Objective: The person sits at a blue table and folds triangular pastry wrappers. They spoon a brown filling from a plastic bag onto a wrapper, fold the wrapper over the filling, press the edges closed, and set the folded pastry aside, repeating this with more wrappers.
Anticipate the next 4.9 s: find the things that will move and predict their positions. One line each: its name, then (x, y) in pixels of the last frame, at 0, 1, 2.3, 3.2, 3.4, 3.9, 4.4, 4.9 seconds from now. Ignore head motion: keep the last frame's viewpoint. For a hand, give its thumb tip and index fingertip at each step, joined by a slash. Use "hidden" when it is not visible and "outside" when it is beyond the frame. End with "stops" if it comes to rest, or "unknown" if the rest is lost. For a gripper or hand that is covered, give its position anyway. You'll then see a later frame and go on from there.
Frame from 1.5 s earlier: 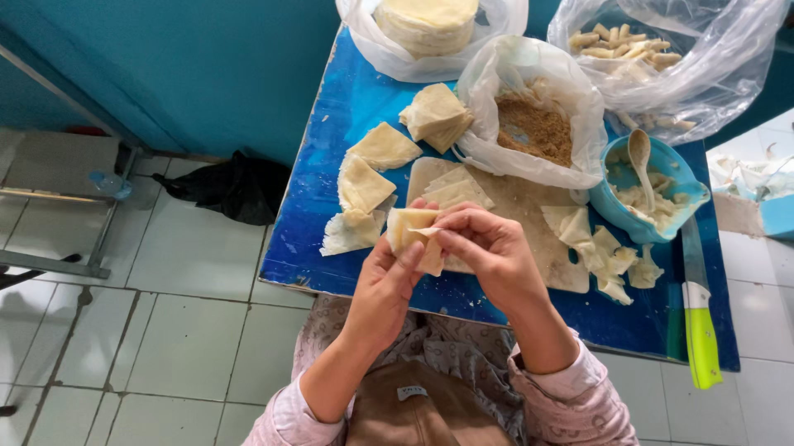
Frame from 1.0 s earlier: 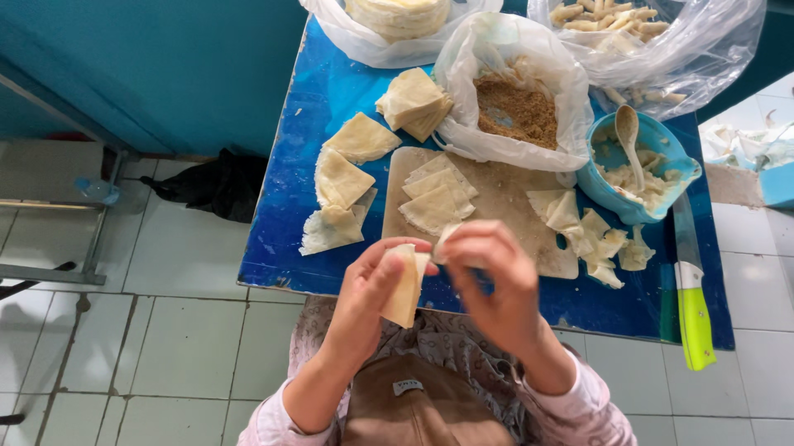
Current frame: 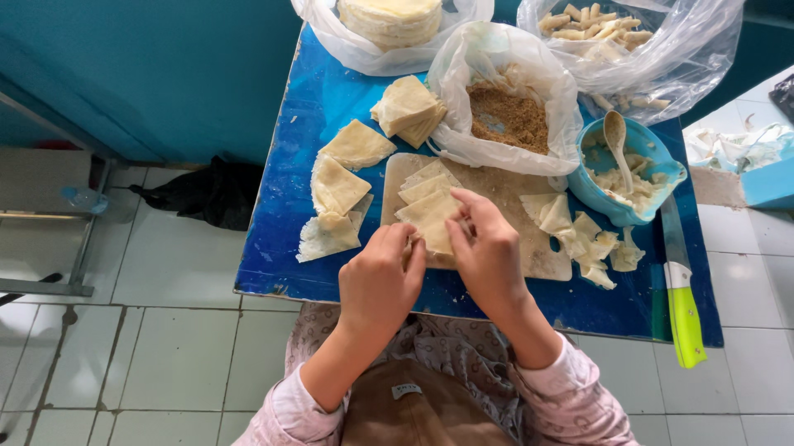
stack of triangular pastry wrappers: (400, 281) (407, 251) (394, 286) (377, 254) (385, 246) (397, 247) (376, 239) (335, 188)
thin triangular pastry wrapper: hidden (409, 231) (417, 264) (424, 235) (430, 224) stops
thin triangular pastry wrapper: hidden hidden hidden hidden hidden (419, 260) (432, 234) (424, 255)
left hand: (420, 240)/(413, 232) (381, 253)/(388, 212) (406, 261)/(414, 252) (372, 220)/(384, 202) (329, 230)/(377, 203) (392, 250)/(399, 210) (376, 229)/(375, 198) (388, 229)/(387, 208)
right hand: (451, 221)/(455, 190) (409, 252)/(413, 238) (460, 266)/(447, 254) (448, 229)/(449, 224) (422, 255)/(426, 241) (434, 242)/(426, 241) (453, 230)/(437, 217) (440, 250)/(433, 233)

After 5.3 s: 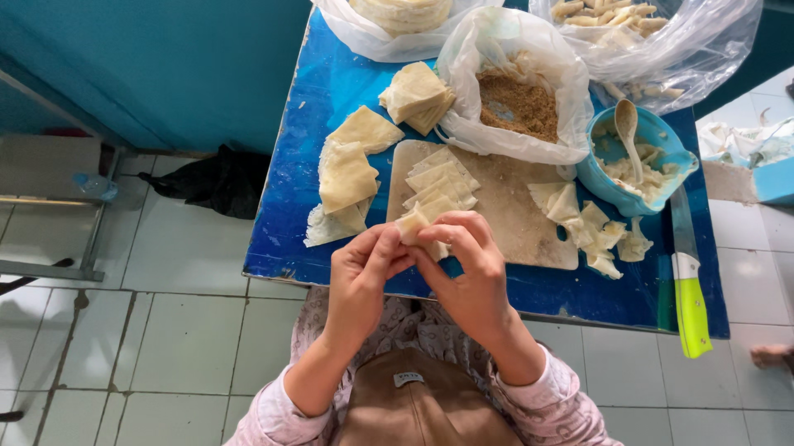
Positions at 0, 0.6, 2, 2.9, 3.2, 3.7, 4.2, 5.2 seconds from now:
thin triangular pastry wrapper: (421, 232) (422, 242) (425, 239) (434, 264) (449, 248) (447, 229) stops
thin triangular pastry wrapper: hidden hidden (406, 246) (348, 188) stops
left hand: (392, 234)/(410, 227) (413, 242)/(417, 222) (394, 235)/(388, 209) (419, 269)/(429, 261) (424, 265)/(424, 247) (408, 264)/(409, 255) (389, 269)/(389, 249) (387, 272)/(386, 253)
right hand: (417, 249)/(428, 234) (435, 236)/(430, 236) (449, 230)/(444, 230) (481, 262)/(470, 240) (458, 267)/(458, 261) (531, 245)/(537, 219) (596, 232)/(599, 222) (589, 242)/(590, 210)

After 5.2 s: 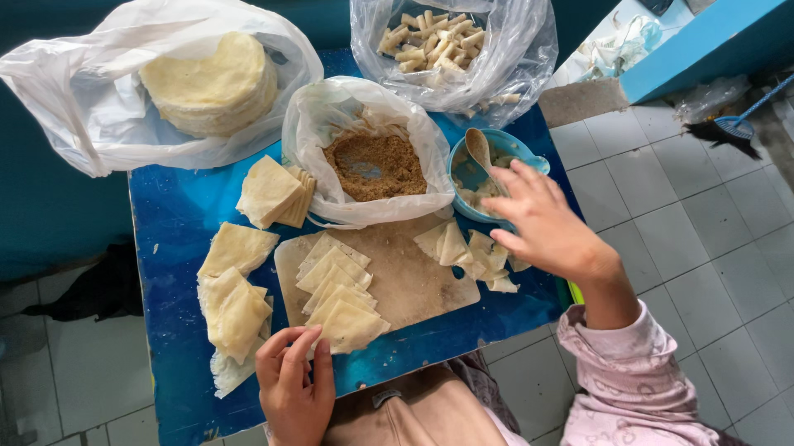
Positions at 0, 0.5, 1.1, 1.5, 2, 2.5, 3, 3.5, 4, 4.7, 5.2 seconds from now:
thin triangular pastry wrapper: (350, 326) (350, 326) (350, 326) (350, 326) (350, 326) (350, 326) (350, 326) (350, 326) (350, 326) (354, 319) (361, 314)
left hand: (326, 342)/(317, 328) (323, 337)/(313, 325) (338, 341)/(333, 325) (349, 343)/(343, 324) (355, 338)/(342, 309) (345, 306)/(327, 274) (345, 306)/(326, 274) (341, 305)/(324, 273) (337, 303)/(317, 274) (334, 300)/(328, 301) (336, 300)/(328, 302)
right hand: (496, 237)/(487, 207) (496, 220)/(492, 208) (388, 301)/(352, 298) (421, 286)/(387, 269) (407, 254)/(354, 251) (413, 252)/(364, 239) (390, 232)/(335, 231) (447, 239)/(406, 218) (474, 257)/(494, 219) (382, 309)/(364, 275) (398, 304)/(385, 267)

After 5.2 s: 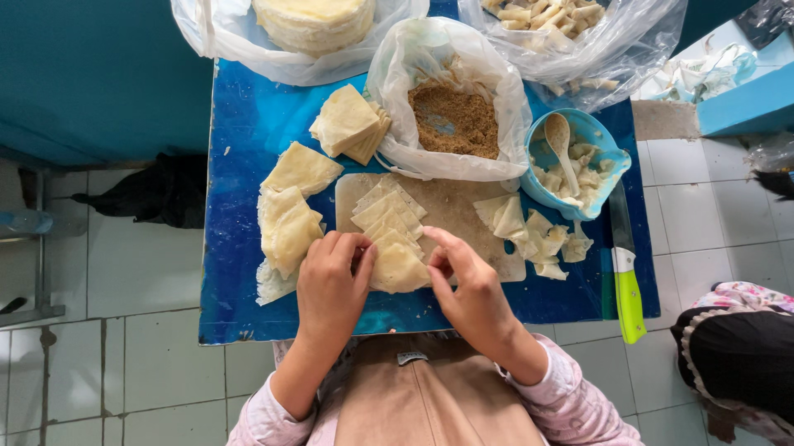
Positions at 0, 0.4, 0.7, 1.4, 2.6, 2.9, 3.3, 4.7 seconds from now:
cream plastic spoon: (562, 149) (562, 149) (562, 149) (561, 149) (527, 119) (454, 129) (475, 132) (461, 104)
thin triangular pastry wrapper: (398, 268) (398, 268) (448, 258) (467, 260) stops
left hand: (373, 249)/(365, 249) (370, 249)/(364, 249) (367, 251)/(363, 246) (425, 268)/(426, 265) (436, 273)/(445, 249) (435, 276)/(445, 247) (435, 266)/(443, 236) (446, 266)/(444, 251)
right hand: (432, 268)/(430, 227) (421, 268)/(420, 227) (473, 257)/(485, 210) (519, 187)/(521, 181) (558, 124)/(557, 123) (472, 117)/(470, 117) (503, 126)/(498, 128) (496, 173)/(500, 139)

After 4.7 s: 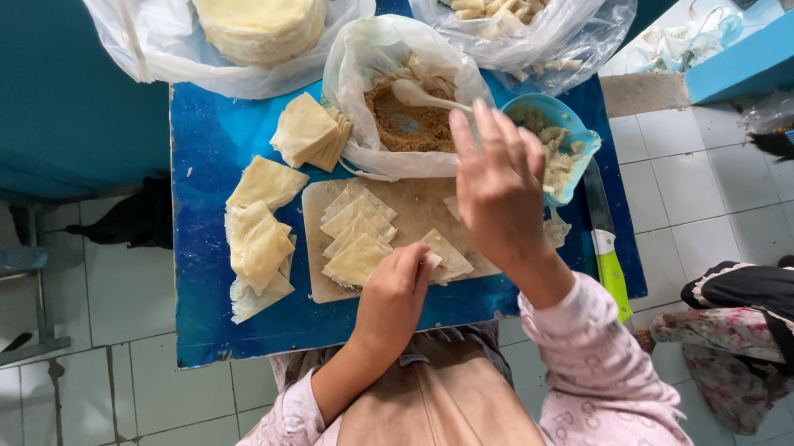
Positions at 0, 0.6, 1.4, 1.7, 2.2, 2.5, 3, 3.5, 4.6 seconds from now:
thin triangular pastry wrapper: (444, 258) (439, 258) (436, 254) (433, 253) (433, 248) (431, 249) (427, 249) (431, 253) (426, 243)
left hand: (429, 263)/(426, 249) (430, 274)/(431, 263) (419, 293)/(429, 261) (413, 297)/(426, 264) (419, 279)/(425, 263) (425, 263)/(417, 260) (424, 275)/(418, 262) (416, 279)/(419, 268) (388, 264)/(396, 222)
right hand: (468, 165)/(467, 130) (461, 256)/(457, 247) (456, 282)/(446, 265) (445, 271)/(447, 263) (444, 271)/(442, 259) (443, 262)/(447, 258) (434, 272)/(437, 261) (438, 275)/(438, 260) (437, 256)/(435, 236)

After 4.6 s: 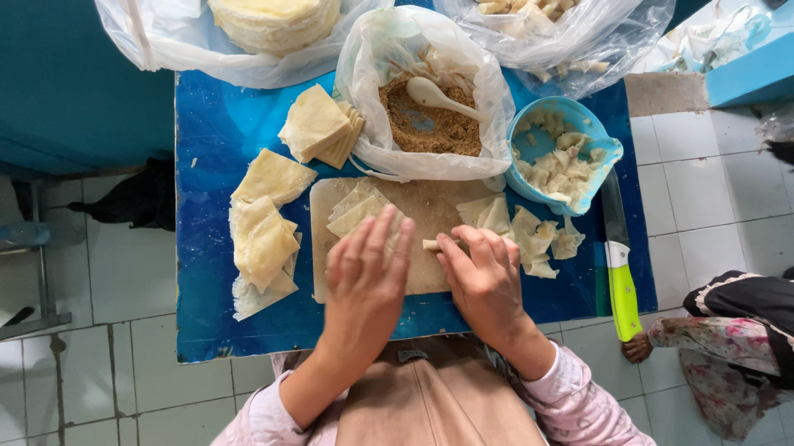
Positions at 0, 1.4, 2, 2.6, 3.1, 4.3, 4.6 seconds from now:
cream plastic spoon: (440, 99) (440, 99) (438, 99) (430, 108) (411, 105) (471, 246) (463, 265)
thin triangular pastry wrapper: hidden (399, 266) (445, 255) stops
left hand: (393, 264)/(403, 222) (355, 241)/(348, 237) (421, 267)/(411, 257) (417, 267)/(408, 262) (418, 266)/(422, 248) stops
right hand: (442, 258)/(442, 238) (450, 289)/(446, 280) (465, 111)/(469, 117) (453, 135)/(451, 128) (420, 131)/(414, 111) (517, 235)/(506, 236) (498, 282)/(497, 272)

